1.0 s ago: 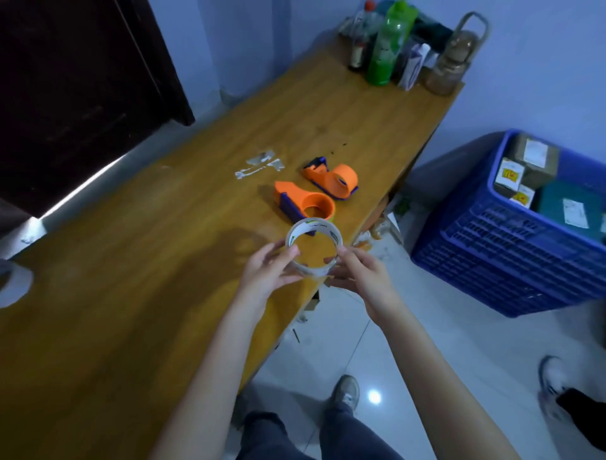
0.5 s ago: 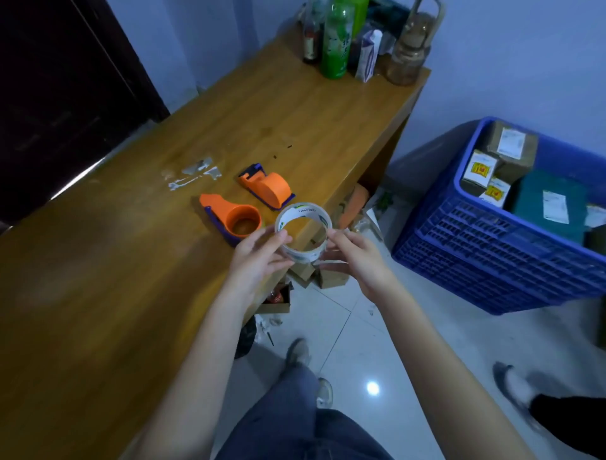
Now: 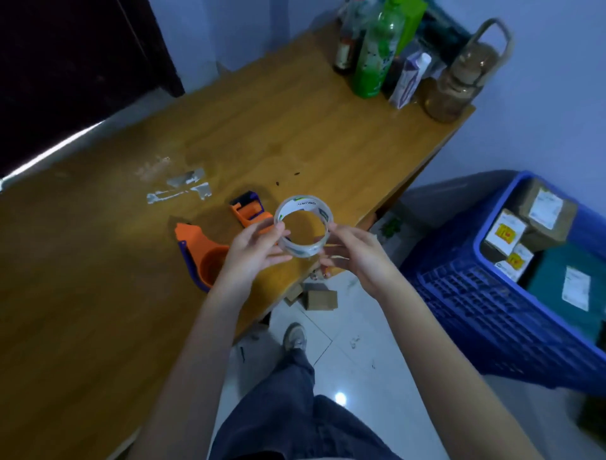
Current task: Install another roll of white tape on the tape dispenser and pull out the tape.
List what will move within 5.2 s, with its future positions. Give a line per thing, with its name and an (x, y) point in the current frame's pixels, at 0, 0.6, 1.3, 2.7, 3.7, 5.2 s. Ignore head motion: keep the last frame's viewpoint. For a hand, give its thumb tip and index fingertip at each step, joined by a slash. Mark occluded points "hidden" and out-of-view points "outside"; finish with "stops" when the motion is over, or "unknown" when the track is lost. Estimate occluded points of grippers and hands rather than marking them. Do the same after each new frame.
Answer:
white tape roll: (304, 226) (276, 198) (266, 207) (273, 225) (265, 209) (287, 210)
orange and blue tape dispenser: (254, 214) (254, 214) (254, 214) (273, 218) (263, 194) (277, 206)
left hand: (282, 224)/(280, 220) (259, 200)/(252, 198) (252, 216)/(245, 216) (252, 228)/(257, 232) (247, 212)/(255, 214) (298, 209)/(274, 187)
right hand: (328, 224)/(319, 233) (295, 192)/(291, 202) (279, 238)/(285, 249) (282, 204)/(294, 217) (279, 180)/(269, 178) (286, 219)/(281, 219)

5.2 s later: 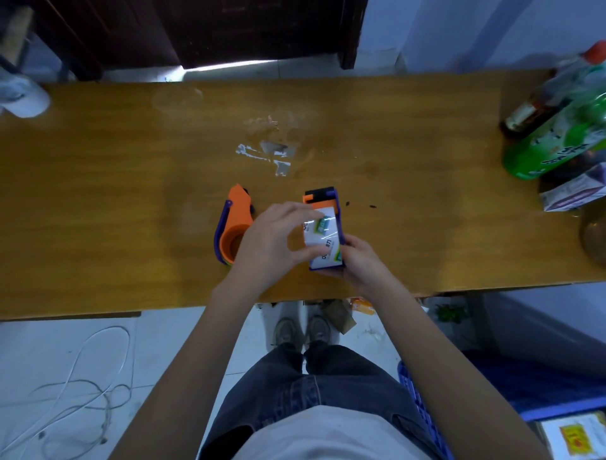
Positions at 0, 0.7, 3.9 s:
white tape roll: (323, 238) (314, 253) (318, 242)
orange and blue tape dispenser: (324, 226) (312, 235) (300, 222)
left hand: (325, 246)/(321, 211) (299, 200)/(294, 210) (305, 219)/(292, 198)
right hand: (320, 243)/(318, 240) (308, 252)/(308, 247) (351, 220)/(335, 223)

